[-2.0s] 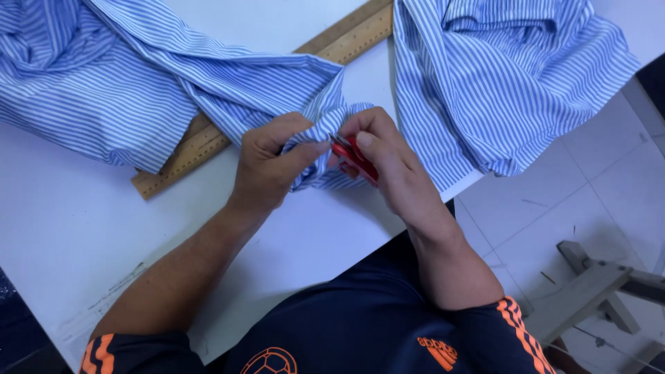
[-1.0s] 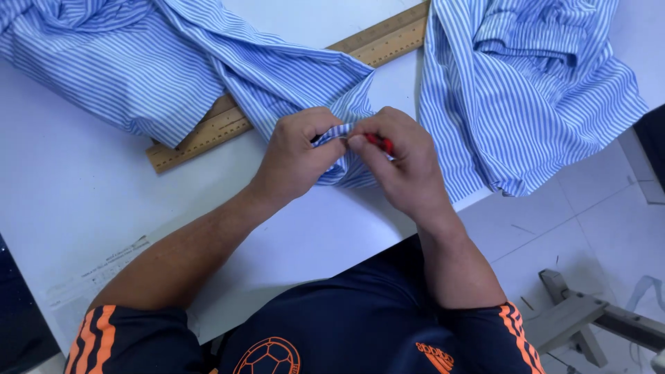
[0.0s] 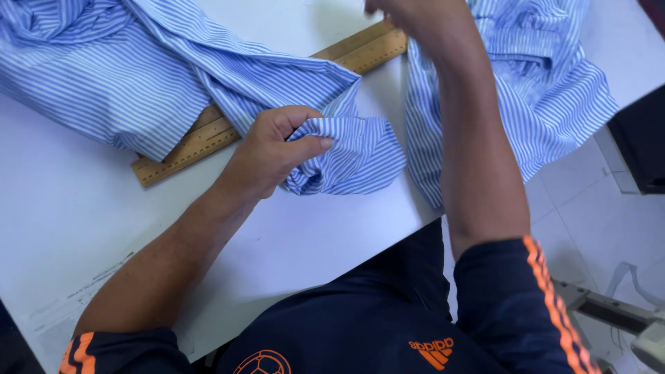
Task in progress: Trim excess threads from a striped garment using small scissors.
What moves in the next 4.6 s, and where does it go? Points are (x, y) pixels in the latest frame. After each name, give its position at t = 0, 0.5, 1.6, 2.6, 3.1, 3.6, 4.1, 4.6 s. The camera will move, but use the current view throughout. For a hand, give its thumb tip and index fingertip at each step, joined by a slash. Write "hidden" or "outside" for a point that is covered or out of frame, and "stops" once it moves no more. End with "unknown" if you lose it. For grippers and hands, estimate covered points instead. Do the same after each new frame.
small red thread scissors: (384, 129) (390, 118) (370, 163) (380, 153) (374, 161) stops
blue and white striped garment: (231, 79) (252, 84) (252, 82) (240, 83) (250, 81) (249, 81) (243, 80) (243, 81)
left hand: (333, 140)/(336, 142) (343, 151)/(345, 149) (340, 150)/(341, 149) (341, 148)/(346, 149) (342, 146)/(347, 148) (344, 146)/(349, 148) (346, 150)/(348, 149) (350, 142)/(353, 146)
right hand: (381, 47)/(377, 35) (364, 128)/(358, 94) (358, 167)/(359, 145) (366, 159)/(381, 132) (359, 166)/(362, 140) (360, 164)/(363, 140) (352, 166)/(359, 133) (354, 164)/(362, 129)

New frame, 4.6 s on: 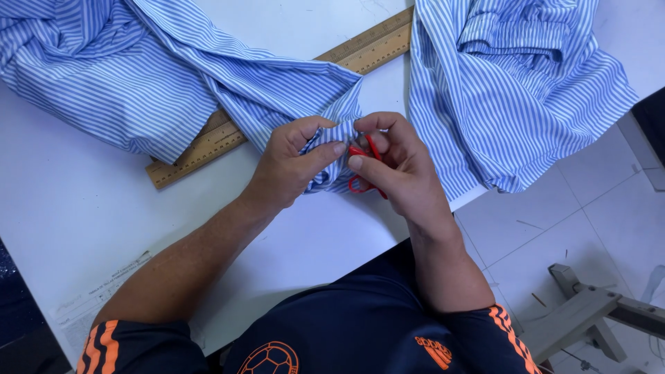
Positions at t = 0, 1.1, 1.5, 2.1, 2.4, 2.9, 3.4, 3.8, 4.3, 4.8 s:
small red thread scissors: (366, 159) (369, 156) (368, 157) (365, 156) (363, 161) (380, 155) (369, 158) (368, 158) (369, 158) (370, 152)
right hand: (351, 161)/(357, 126) (357, 160)/(358, 136) (356, 160)/(357, 136) (351, 160)/(353, 130) (351, 169)/(357, 130) (365, 159)/(372, 132) (356, 159)/(357, 135) (356, 160)/(357, 135) (356, 160)/(357, 136) (354, 156)/(360, 123)

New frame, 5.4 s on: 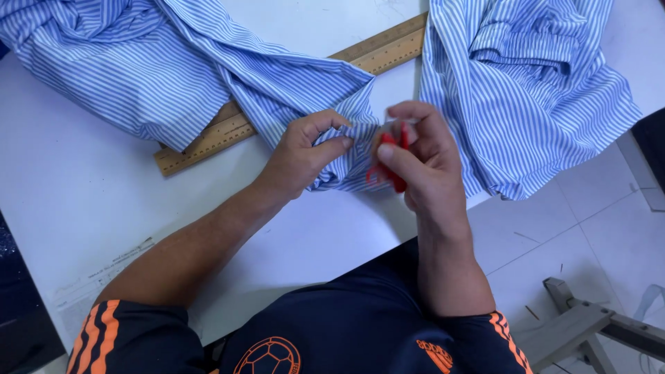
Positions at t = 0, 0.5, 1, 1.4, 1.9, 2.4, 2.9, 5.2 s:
small red thread scissors: (393, 156) (393, 128) (401, 116) (382, 153) (381, 153) (381, 151) (368, 151) hidden
blue and white striped garment: (251, 81) (259, 74) (264, 75) (267, 76) (267, 76) (266, 74) (260, 75) (248, 73)
left hand: (352, 138)/(357, 134) (355, 147)/(357, 139) (354, 142)/(353, 143) (355, 138)/(354, 138) (355, 137)/(356, 142) (358, 138)/(360, 144) (353, 142)/(359, 149) (337, 133)/(341, 135)
right hand: (380, 149)/(392, 112) (374, 135)/(387, 88) (382, 120)/(400, 78) (366, 155)/(365, 131) (367, 153)/(367, 133) (364, 153)/(367, 129) (360, 156)/(362, 117) unknown

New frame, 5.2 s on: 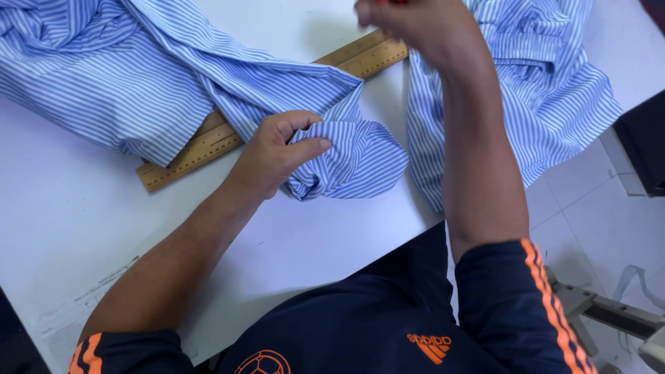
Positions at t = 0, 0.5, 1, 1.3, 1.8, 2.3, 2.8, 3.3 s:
small red thread scissors: hidden (400, 129) (378, 151) (361, 167) (395, 147) (425, 152) (502, 111) (544, 132)
blue and white striped garment: (235, 83) (251, 83) (258, 83) (251, 86) (247, 87) (256, 83) (265, 86) (264, 98)
left hand: (330, 142)/(334, 144) (329, 145)/(335, 142) (314, 138)/(320, 152) (325, 136)/(318, 158) (321, 136)/(319, 167) (330, 156)/(331, 175) (369, 218)/(348, 211) (392, 150)/(387, 154)

